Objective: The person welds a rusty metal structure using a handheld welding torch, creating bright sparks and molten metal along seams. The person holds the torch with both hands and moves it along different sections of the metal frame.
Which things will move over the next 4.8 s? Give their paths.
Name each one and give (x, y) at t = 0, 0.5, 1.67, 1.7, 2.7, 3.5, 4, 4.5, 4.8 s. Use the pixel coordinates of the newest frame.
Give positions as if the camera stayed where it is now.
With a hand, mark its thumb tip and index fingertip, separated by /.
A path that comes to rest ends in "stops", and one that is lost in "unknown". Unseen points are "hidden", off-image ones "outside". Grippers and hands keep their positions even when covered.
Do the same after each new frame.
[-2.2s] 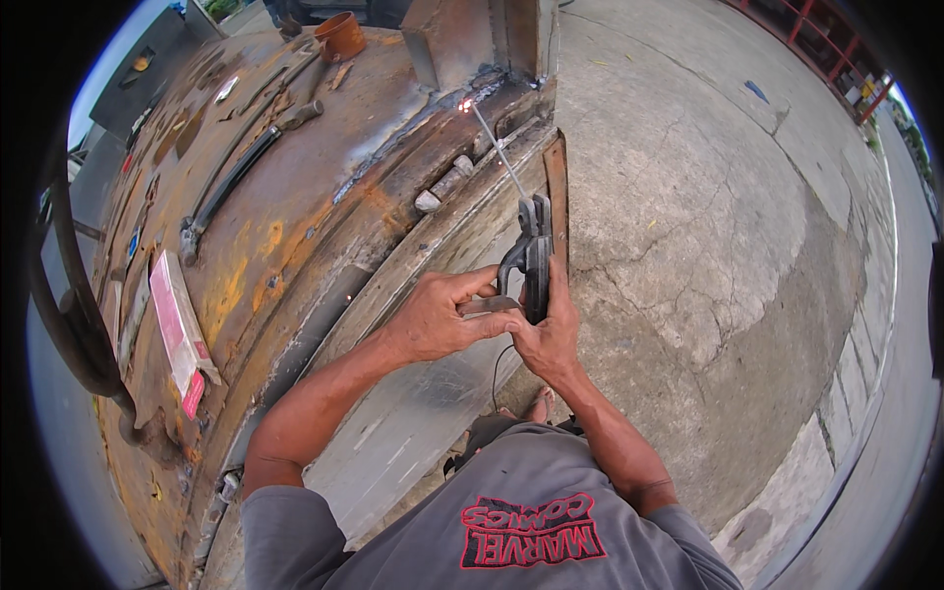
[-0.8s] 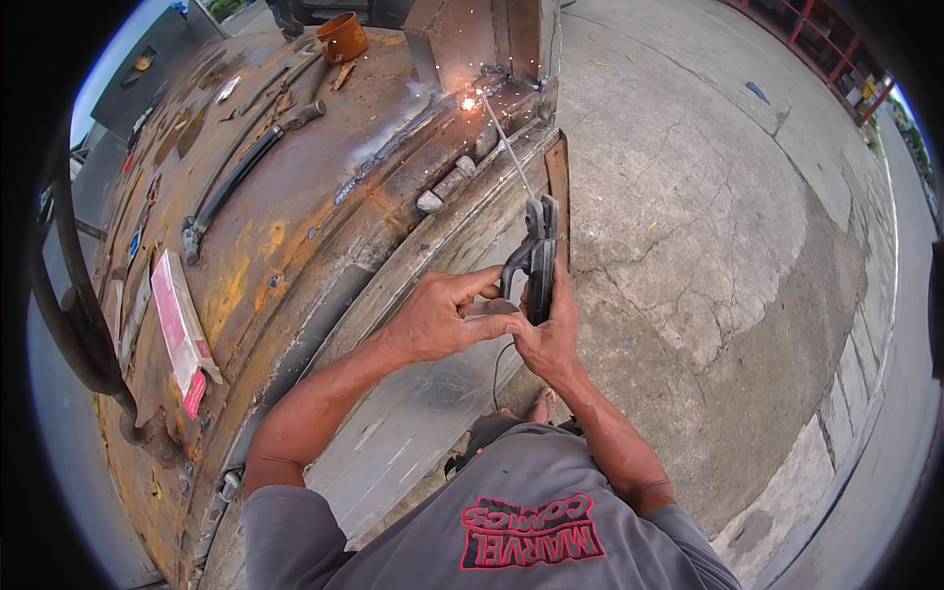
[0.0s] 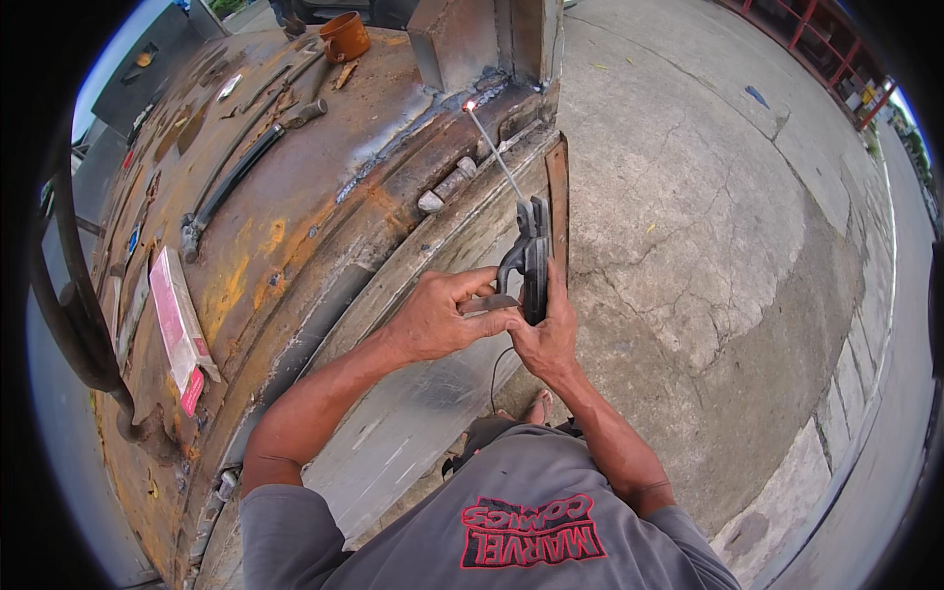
black electrode holder with welding rod: (534, 260) (533, 259) (533, 260) (533, 260) (535, 257) (532, 256) (540, 254) (553, 255) (534, 258)
right hand: (492, 306)/(543, 253) (492, 306)/(540, 252) (491, 303)/(541, 251) (491, 304)/(541, 252) (490, 304)/(540, 249) (488, 303)/(539, 247) (510, 287)/(534, 247) (504, 300)/(545, 249) (495, 300)/(540, 249)

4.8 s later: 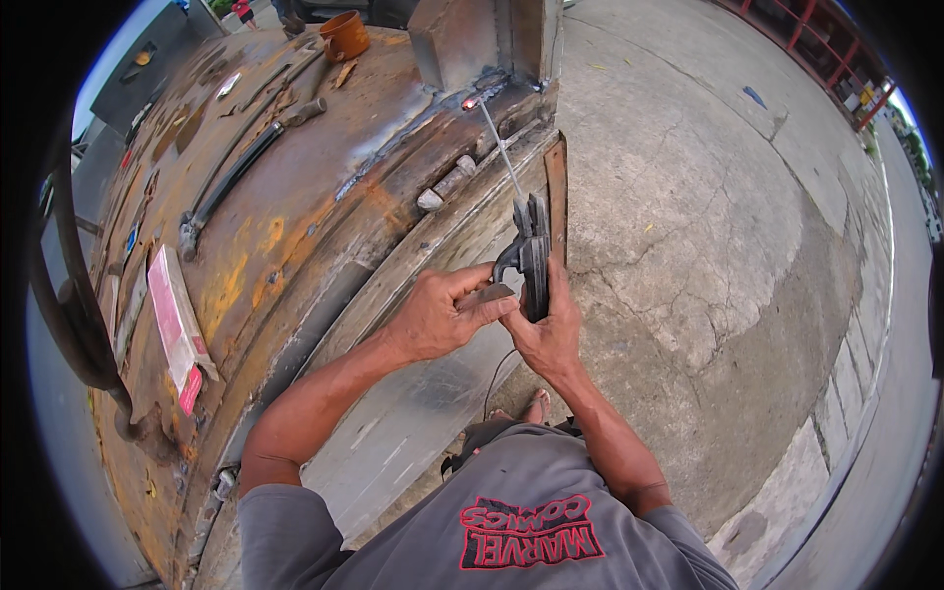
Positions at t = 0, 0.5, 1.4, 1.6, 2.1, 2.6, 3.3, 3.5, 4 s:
left hand: (513, 307)/(507, 278) (515, 303)/(501, 288) (514, 317)/(501, 265) (517, 312)/(510, 262) (516, 309)/(505, 272) (514, 306)/(494, 262) (516, 313)/(504, 267) (514, 310)/(503, 271) (513, 307)/(492, 280)
right hand: (494, 299)/(538, 249) (499, 295)/(532, 249) (517, 273)/(523, 261) (495, 294)/(535, 253) (486, 293)/(532, 246) stops

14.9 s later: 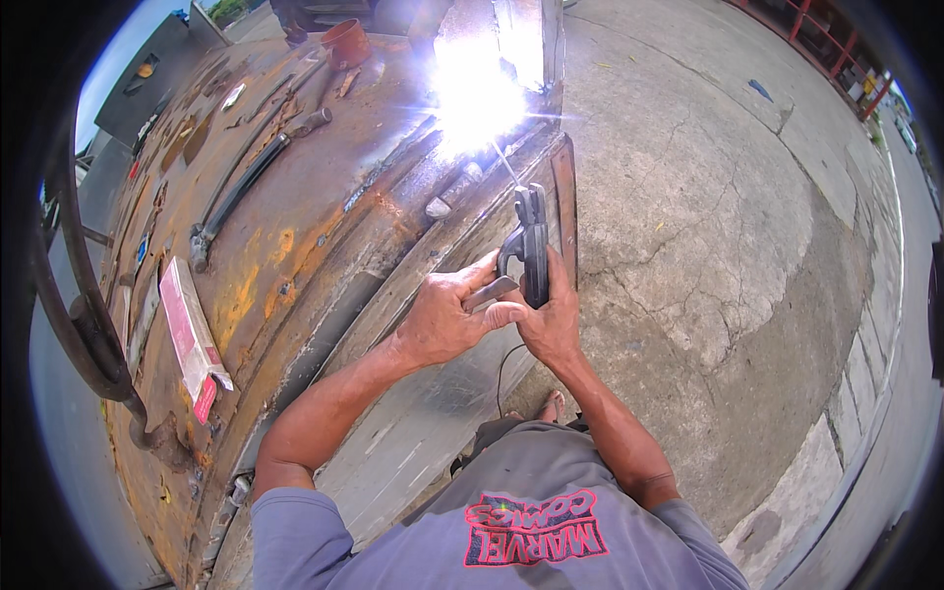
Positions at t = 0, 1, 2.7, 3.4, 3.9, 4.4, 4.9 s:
black electrode holder with welding rod: (533, 246) (549, 255) (555, 345) (607, 369) (626, 357) (618, 369) (590, 407)
flat metal chisel: (490, 292) (497, 297) (531, 359) (614, 389) (632, 380) (619, 397) (504, 435)
left hand: (528, 317)/(499, 243) (528, 319)/(513, 258) (533, 357)/(516, 350) (608, 395)/(600, 379) (623, 389)/(614, 375) (605, 408)/(599, 392) (513, 448)/(504, 439)
right hand: (492, 287)/(532, 243) (507, 288)/(549, 249) (565, 419)/(567, 384) (591, 417)/(596, 403) (610, 409)/(598, 401) (593, 417)/(582, 411) (566, 433)/(560, 419)

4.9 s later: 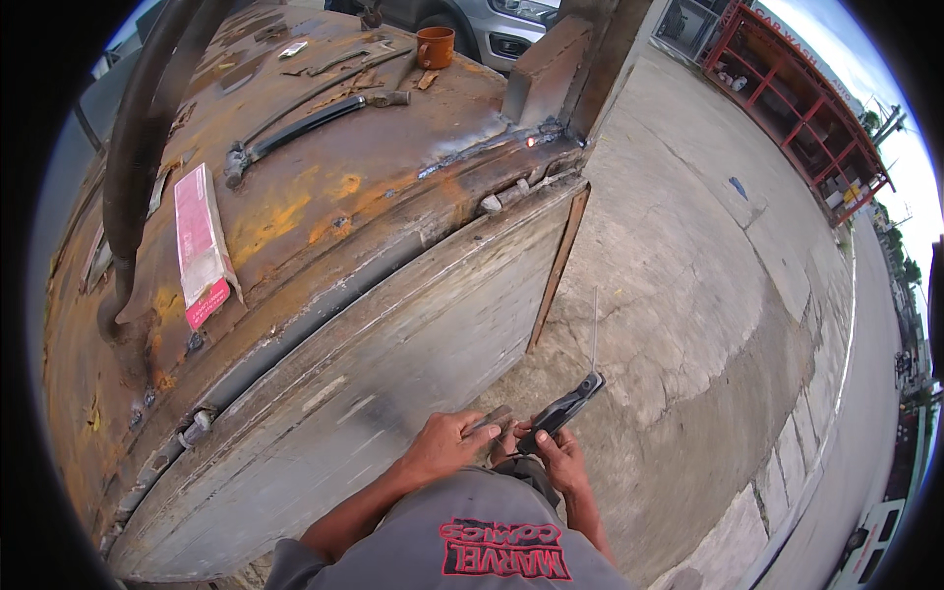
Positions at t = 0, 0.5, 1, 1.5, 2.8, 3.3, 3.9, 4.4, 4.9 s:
black electrode holder with welding rod: (562, 412) (565, 404) (584, 402) (643, 391) (533, 440) (498, 476) (462, 461) (364, 430) (410, 377)
flat metal chisel: (488, 420) (427, 436) (447, 445) (556, 459) (270, 256) (332, 401) (338, 513) (288, 421) (295, 426)
left hand: (497, 431)/(485, 427) (447, 447)/(430, 463) (465, 448)/(464, 467) (562, 468)/(538, 471) (249, 279)/(249, 273) (282, 413)/(279, 377) (331, 514)/(336, 497) (310, 471)/(335, 453) (314, 468)/(341, 422)
right hand: (539, 432)/(531, 422) (546, 426)/(541, 412) (561, 427)/(560, 411) (630, 410)/(625, 395) (523, 460)/(515, 441) (477, 499)/(485, 473) (389, 498)/(463, 449) (317, 457)/(392, 420) (358, 408)/(445, 369)

